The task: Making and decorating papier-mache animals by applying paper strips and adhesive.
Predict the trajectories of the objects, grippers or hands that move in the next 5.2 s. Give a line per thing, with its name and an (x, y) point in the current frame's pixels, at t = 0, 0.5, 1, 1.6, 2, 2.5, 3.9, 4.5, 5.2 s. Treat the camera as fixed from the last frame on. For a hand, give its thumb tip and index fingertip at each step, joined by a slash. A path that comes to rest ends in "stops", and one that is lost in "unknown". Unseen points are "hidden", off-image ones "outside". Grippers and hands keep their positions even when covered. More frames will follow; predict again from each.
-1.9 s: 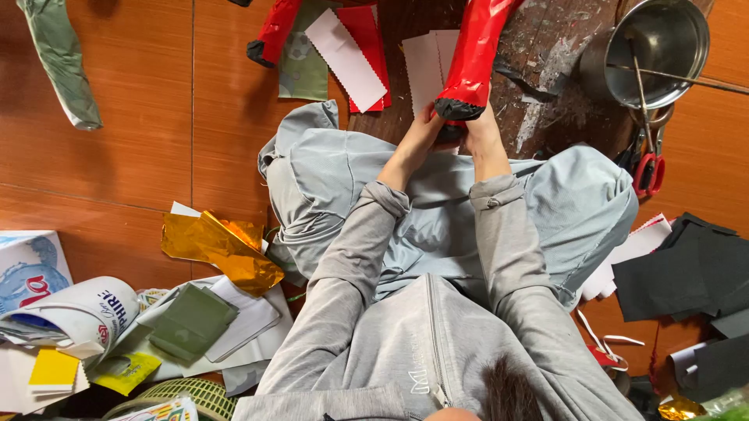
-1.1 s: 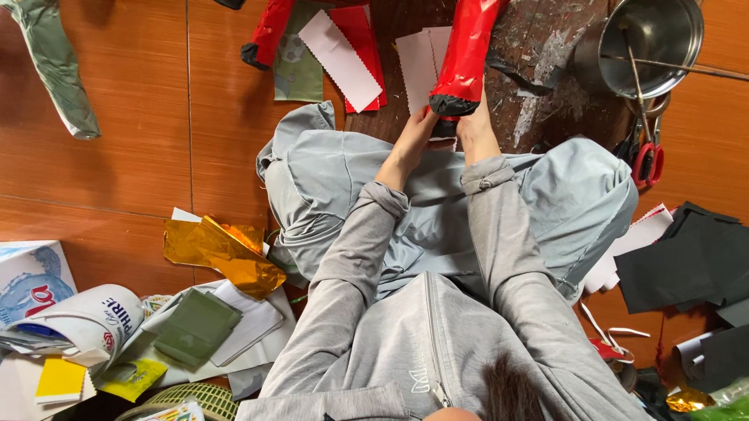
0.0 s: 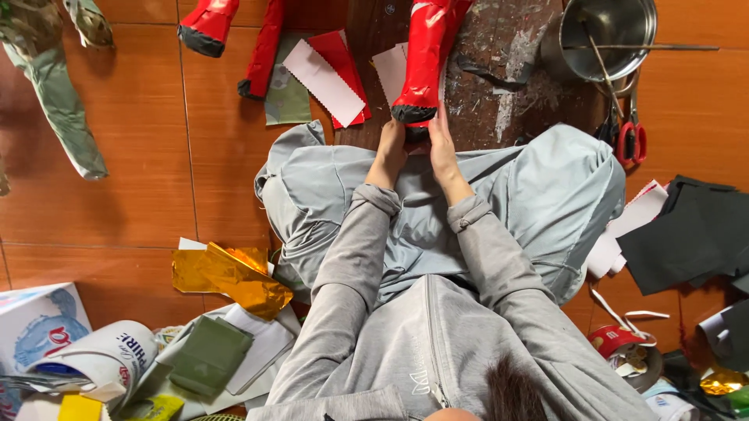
red papier-mache horse: (428, 41) (435, 39) (431, 33) outside outside outside outside outside outside
left hand: (400, 105)/(418, 110) (378, 101)/(415, 105) (375, 100)/(413, 100) outside outside outside (326, 65)/(289, 44) (340, 101)/(333, 102) (392, 105)/(381, 101)
right hand: (436, 116)/(439, 98) (455, 79)/(427, 68) (464, 57)/(426, 56) (454, 51)/(432, 49) (445, 61)/(440, 43) (452, 79)/(473, 30) (459, 80)/(494, 37) (455, 112)/(460, 103) (429, 129)/(443, 129)

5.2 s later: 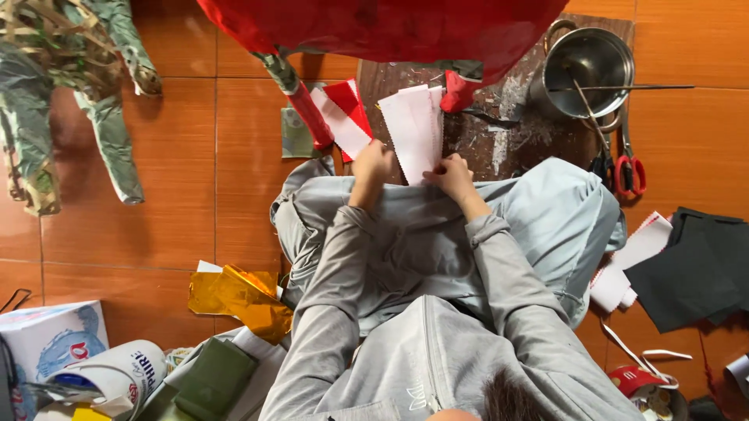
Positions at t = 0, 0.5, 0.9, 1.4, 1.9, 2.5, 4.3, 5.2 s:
red-handled scissors: (628, 159) (628, 159) (628, 159) (616, 173) (667, 205) (431, 255) hidden (410, 238)
long white zigzag-edged paper strip: (405, 134) (411, 141) (412, 138) (411, 155) (402, 158) (390, 200) hidden (282, 166)
small white paper piece: hidden hidden hidden hidden hidden hidden (210, 131) (298, 166)
left hand: (390, 152)/(381, 149) (419, 167)/(408, 175) (400, 170)/(400, 163) (395, 176)/(399, 156) (392, 174)/(383, 138) (378, 222)/(384, 185) (210, 136)/(196, 129) (297, 175)/(289, 149)
right hand: (423, 173)/(437, 173) (433, 166)/(437, 165) (438, 186)/(444, 169) (619, 184)/(638, 170) (638, 212)/(629, 200) (428, 286)/(425, 251) (587, 177)/(578, 165) (410, 253)/(405, 233)

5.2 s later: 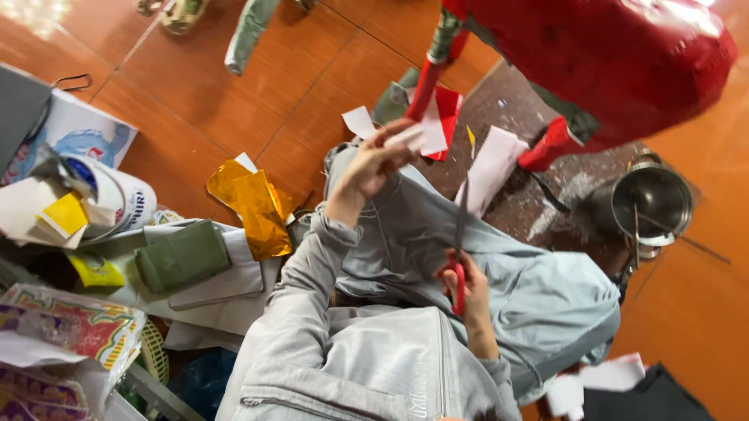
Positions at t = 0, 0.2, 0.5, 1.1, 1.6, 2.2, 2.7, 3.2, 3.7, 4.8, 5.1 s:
red-handled scissors: (458, 257) (458, 249) (460, 251) (459, 249) (478, 262) (646, 360) (647, 367) stops
thin glue brush: (637, 234) (637, 234) (637, 234) (637, 234) (637, 234) (637, 234) (666, 245) (524, 284) (500, 216) (506, 221) (524, 207)
small white paper piece: (406, 139) (438, 166) (452, 179) (461, 195) (464, 198) (490, 154) (484, 174) (490, 174) (495, 183) (486, 170) (491, 178)
left hand: (403, 145)/(408, 121) (435, 174)/(444, 155) (453, 188)/(447, 177) (464, 204)/(460, 189) (466, 206)/(462, 191) (486, 158)/(487, 150) (486, 168)/(481, 173) (488, 174)/(496, 162) (482, 191)/(503, 171) (476, 164)/(491, 155) (483, 171)/(497, 163)
right hand: (446, 269)/(447, 252) (442, 270)/(446, 244) (443, 266)/(449, 241) (442, 259)/(449, 243) (490, 261)/(487, 246) (646, 345)/(651, 348) (646, 263)/(661, 257) (521, 298)/(518, 287) (503, 260)/(508, 245) (513, 267)/(518, 252) (523, 257)/(528, 241)

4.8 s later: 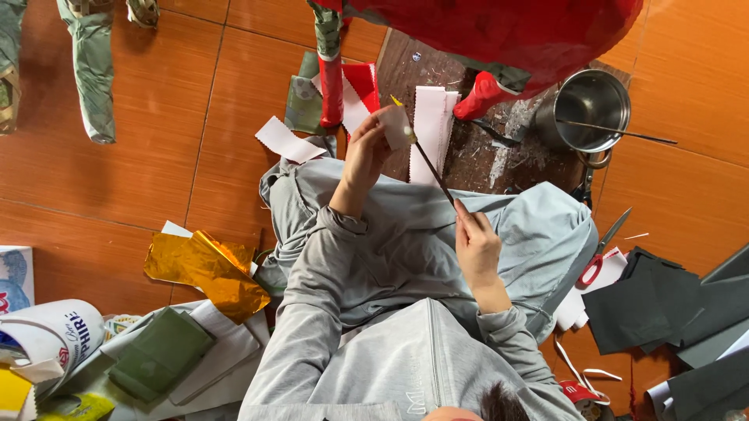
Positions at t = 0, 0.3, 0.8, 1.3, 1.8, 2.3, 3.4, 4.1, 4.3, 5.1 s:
thin glue brush: (434, 173) (445, 152) (419, 169) (438, 153) (602, 152) (576, 147) stops
small white paper piece: (396, 126) (404, 133) (405, 130) (404, 135) (396, 120) (431, 137) hidden hidden hidden hidden
left hand: (383, 125)/(394, 109) (393, 129)/(404, 115) (389, 139)/(399, 111) (396, 139)/(403, 116) (376, 117)/(392, 104) (405, 125)/(430, 121) (446, 101)/(446, 61) (448, 105)/(455, 74) (444, 106)/(452, 80) (455, 98)/(465, 73)
right hand: (458, 216)/(456, 201) (462, 203)/(461, 187) (445, 213)/(440, 196) (459, 202)/(459, 185) (563, 212)/(573, 195) (445, 178)/(451, 151) (463, 98)/(469, 106) (467, 103)/(516, 88) (454, 107)/(501, 89) (460, 99)/(512, 84)

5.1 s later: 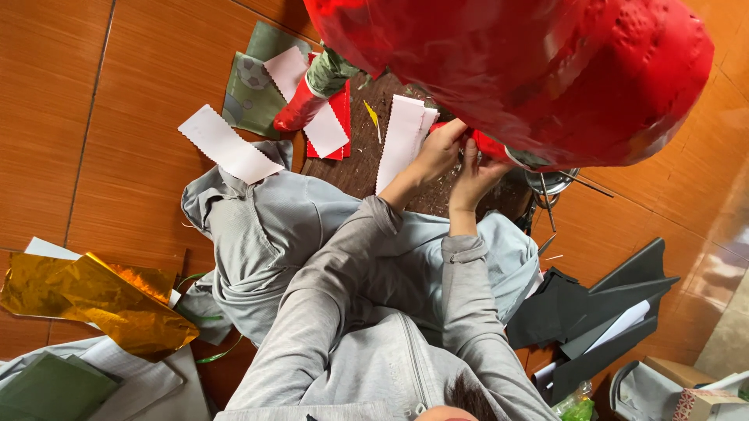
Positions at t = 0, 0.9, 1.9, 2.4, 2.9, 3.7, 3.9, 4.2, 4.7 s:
red papier-mache horse: (521, 68) (521, 68) (521, 68) (521, 68) (521, 68) (521, 68) (521, 68) (521, 68) (489, 68)
left hand: (464, 137)/(483, 117) (465, 138)/(477, 125) (477, 154)/(485, 117) (478, 154)/(487, 121) (437, 133)/(453, 107) (438, 159)/(468, 129) (434, 151)/(459, 128) (378, 164)/(387, 151) (301, 129)/(305, 124)
right hand: (472, 141)/(521, 139) (473, 143)/(516, 136) (472, 153)/(509, 132) (478, 150)/(509, 136) (471, 153)/(515, 134) (479, 147)/(511, 137) (477, 147)/(512, 136) (468, 162)/(498, 147) (461, 150)/(476, 149)

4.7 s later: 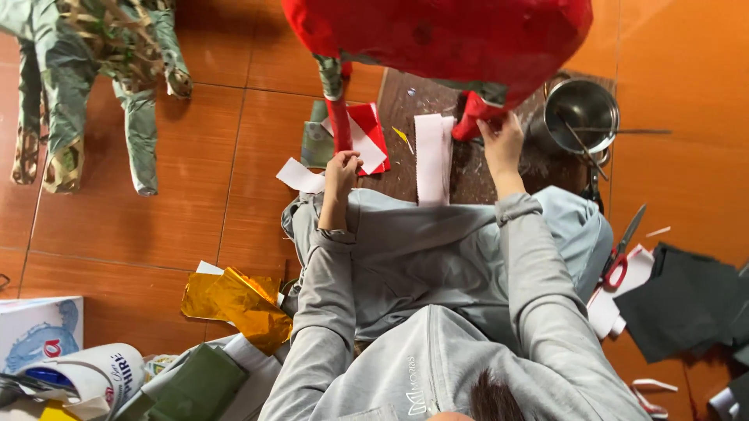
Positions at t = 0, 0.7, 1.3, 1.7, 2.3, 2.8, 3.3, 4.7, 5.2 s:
red papier-mache horse: (439, 35) outside outside outside outside outside outside (541, 4) outside
left hand: (355, 154)/(358, 151) (340, 134)/(335, 131) (350, 59)/(324, 58) (336, 52)/(310, 49) (338, 45)/(317, 41) (330, 53)/(315, 44) (325, 112)/(321, 109) (437, 149)/(428, 113) (404, 124)/(398, 87)
right hand: (478, 117)/(493, 112) (453, 167)/(459, 165) (452, 176)/(461, 178) (452, 176)/(462, 178) (451, 175)/(461, 178) (452, 173)/(462, 175) (464, 170)/(467, 171) outside (499, 155)/(501, 134)

